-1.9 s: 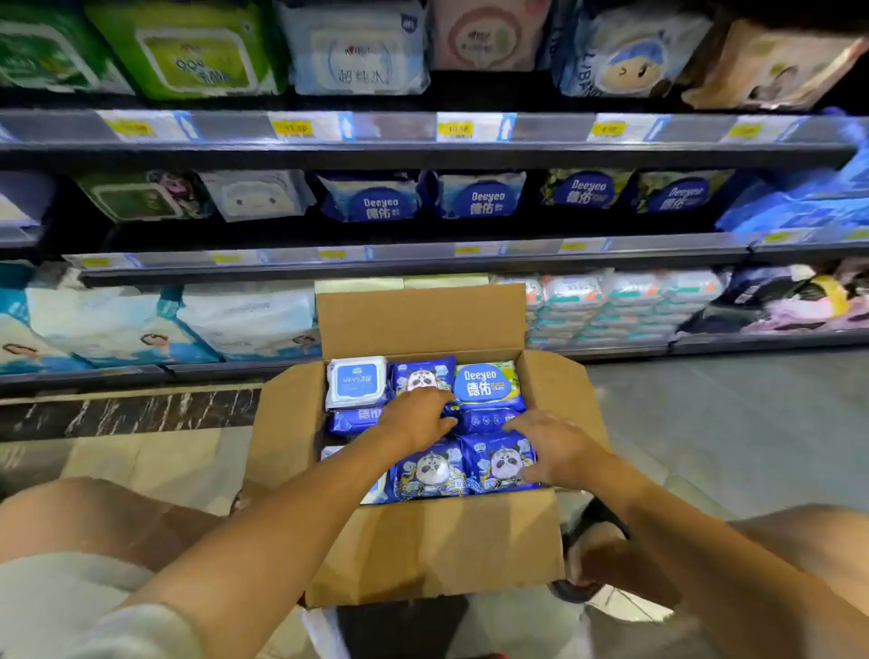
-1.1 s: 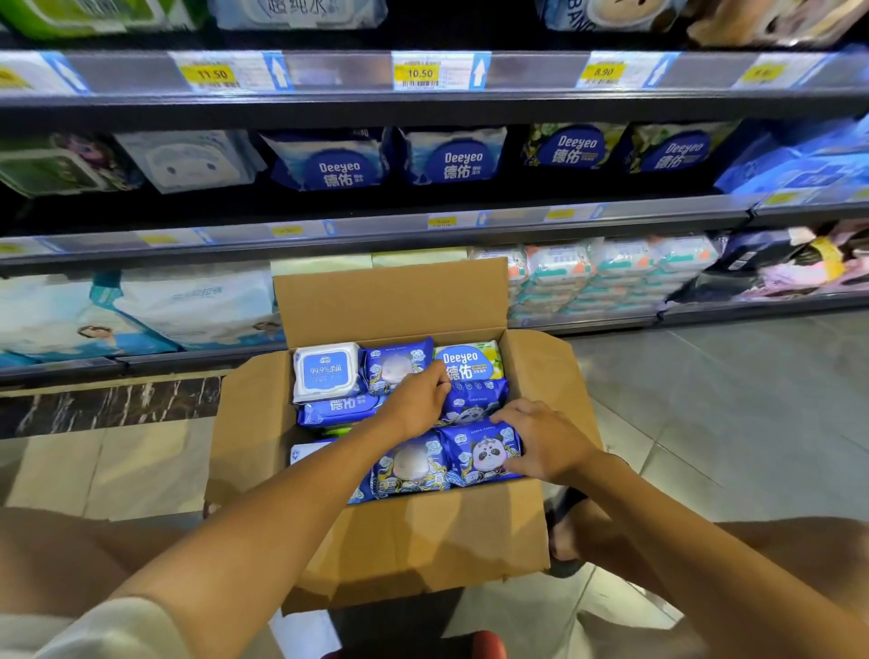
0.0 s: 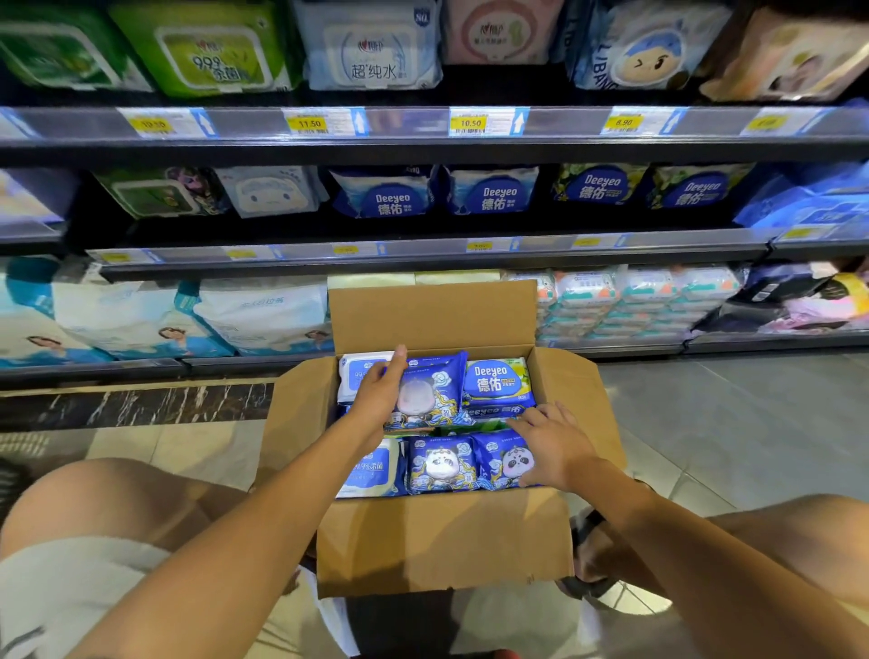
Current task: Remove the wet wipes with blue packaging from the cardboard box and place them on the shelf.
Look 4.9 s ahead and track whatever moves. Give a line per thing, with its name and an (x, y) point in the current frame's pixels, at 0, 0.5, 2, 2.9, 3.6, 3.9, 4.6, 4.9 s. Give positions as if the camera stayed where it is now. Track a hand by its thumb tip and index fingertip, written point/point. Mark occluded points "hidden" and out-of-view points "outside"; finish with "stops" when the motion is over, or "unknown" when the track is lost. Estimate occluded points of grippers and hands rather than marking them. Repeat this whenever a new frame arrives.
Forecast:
small blue panda wipes pack: (422, 393) (427, 375) outside outside outside outside outside outside
small blue panda wipes pack: (509, 459) (519, 416) outside outside outside outside hidden hidden
left hand: (405, 346)/(409, 375) (427, 364)/(413, 350) outside outside outside outside outside outside
right hand: (517, 483)/(511, 418) (518, 450)/(532, 402) outside outside outside outside outside outside

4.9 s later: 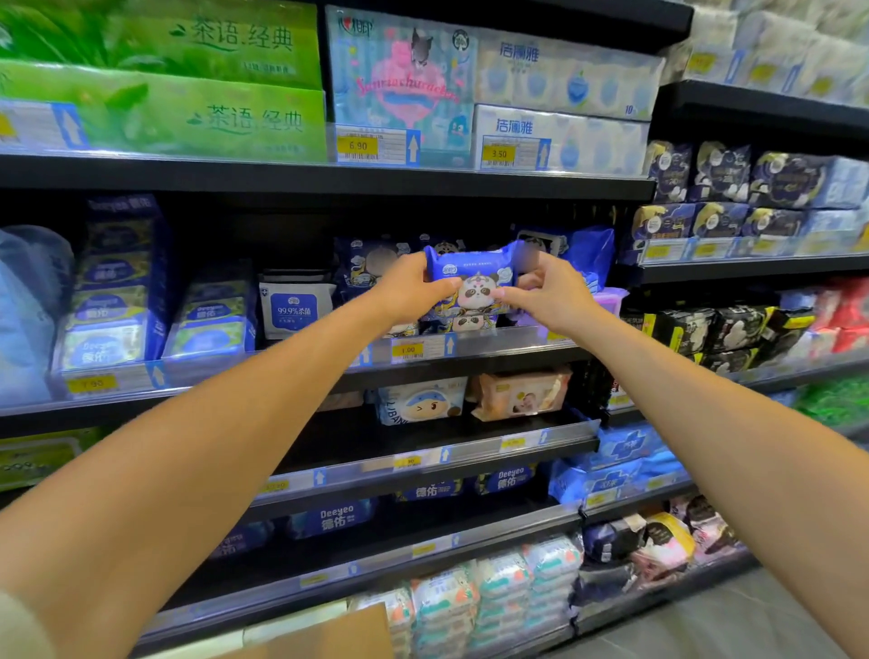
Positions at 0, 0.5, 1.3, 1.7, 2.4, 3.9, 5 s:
small blue panda wipes pack: (472, 281) (476, 306) (471, 314) stops
left hand: (457, 279)/(450, 276) (452, 310)/(439, 290) (417, 384)/(408, 315) (334, 545)/(335, 468) outside outside outside
right hand: (494, 292)/(512, 276) (494, 318)/(510, 306) (485, 388)/(503, 332) (400, 527)/(412, 458) outside outside outside

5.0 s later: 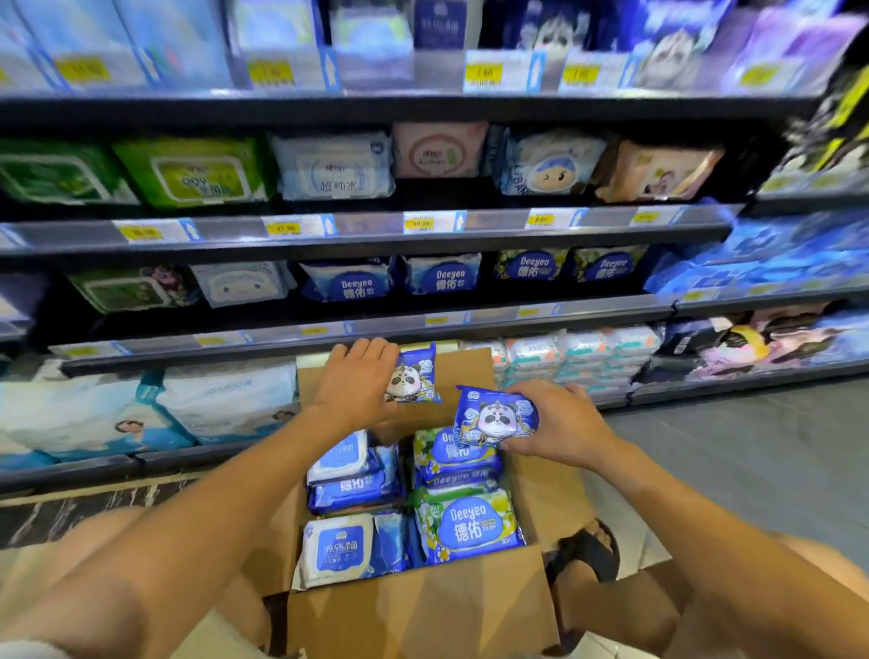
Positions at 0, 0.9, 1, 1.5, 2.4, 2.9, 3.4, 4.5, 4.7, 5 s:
small blue panda wipes pack: (496, 417) (600, 98) (612, 30) outside outside (547, 7) outside hidden hidden hidden
small blue panda wipes pack: (405, 376) (437, 140) (438, 125) (420, 112) (416, 123) (423, 128) (451, 90) outside (562, 5) (558, 17)
left hand: (393, 408)/(388, 357) (419, 177)/(413, 97) (422, 167)/(414, 86) (406, 152)/(394, 74) (402, 162)/(390, 91) (407, 166)/(397, 96) (434, 131)/(428, 49) outside outside (526, 8)/outside
right hand: (499, 446)/(506, 396) (595, 144)/(613, 70) (605, 92)/(629, 17) (570, 34)/outside (520, 43)/(540, 85) (498, 71)/(522, 56) (538, 40)/(542, 28) (583, 15)/outside (585, 23)/(603, 0) (582, 37)/(595, 25)

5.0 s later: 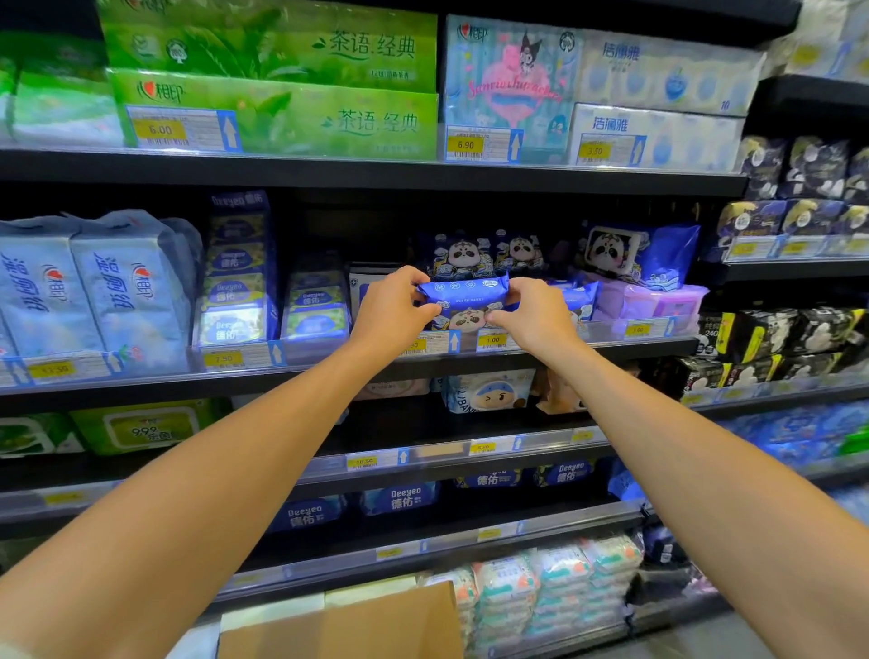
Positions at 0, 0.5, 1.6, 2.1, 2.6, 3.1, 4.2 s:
left hand: (438, 304)/(424, 282) (446, 306)/(431, 285) (452, 313)/(435, 292) (422, 398)/(412, 328) (324, 636)/(320, 552) outside outside
right hand: (487, 316)/(497, 306) (487, 323)/(511, 318) (503, 343)/(500, 298) (479, 403)/(484, 346) (406, 614)/(409, 542) outside outside

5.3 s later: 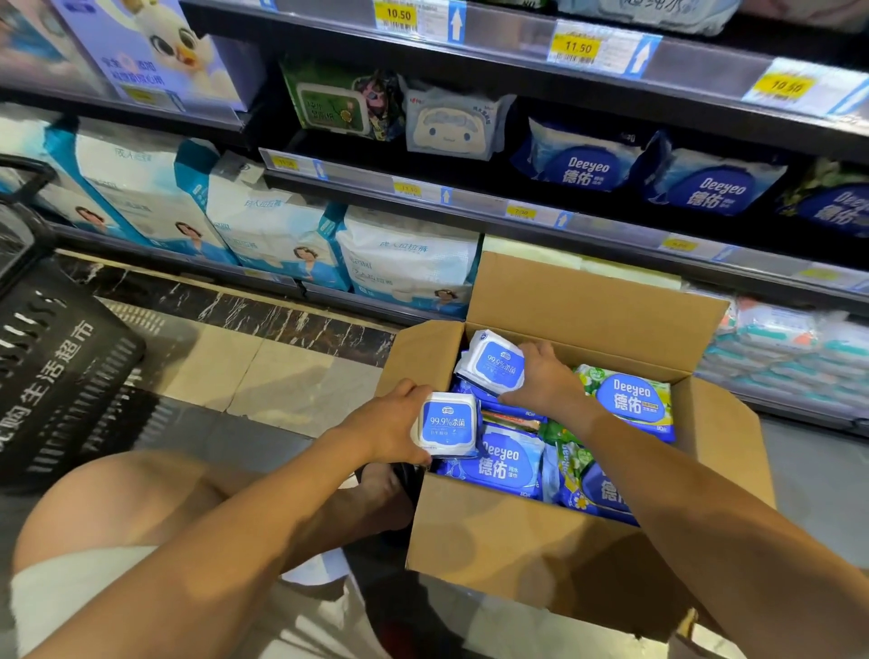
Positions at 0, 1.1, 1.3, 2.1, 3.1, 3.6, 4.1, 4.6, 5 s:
small white and blue 99.9% wipes pack: (447, 424) (614, 306) (701, 233) outside outside outside outside outside hidden
small white and blue 99.9% wipes pack: (494, 363) (743, 278) (853, 225) outside outside outside outside outside outside
left hand: (429, 460)/(434, 393) (581, 351)/(573, 257) (625, 282)/(653, 179) (817, 17)/outside (778, 1)/outside (769, 2)/outside outside outside unknown
right hand: (500, 402)/(520, 357) (752, 342)/(785, 287) (863, 306)/outside outside outside outside outside outside unknown

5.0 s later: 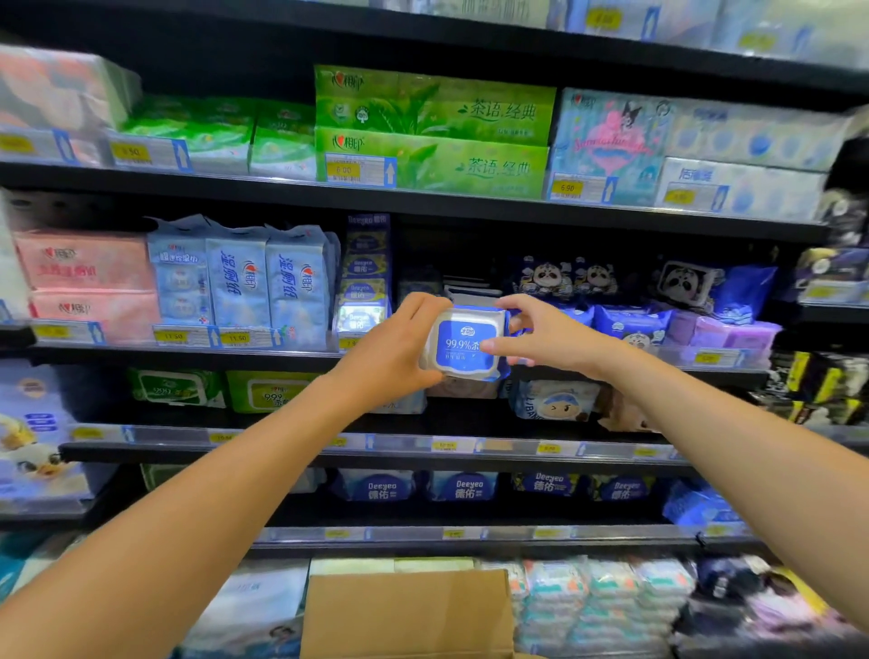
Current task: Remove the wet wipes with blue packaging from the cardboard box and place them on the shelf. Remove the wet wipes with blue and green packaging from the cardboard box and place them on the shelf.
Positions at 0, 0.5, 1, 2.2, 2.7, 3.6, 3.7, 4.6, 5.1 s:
small white and blue 99.9% wipes pack: (467, 344) (491, 291) (489, 304) (483, 328) (482, 326) (478, 331) (478, 331) hidden hidden
left hand: (451, 373)/(454, 306) (446, 281)/(447, 254) (442, 297)/(460, 260) (468, 324)/(465, 295) (465, 320)/(461, 296) (405, 490)/(404, 436) (391, 533)/(392, 476) outside outside
right hand: (485, 342)/(492, 309) (508, 299)/(524, 263) (503, 304)/(524, 274) (492, 328)/(495, 300) (489, 326)/(493, 298) (444, 489)/(451, 441) (436, 535)/(443, 483) outside outside

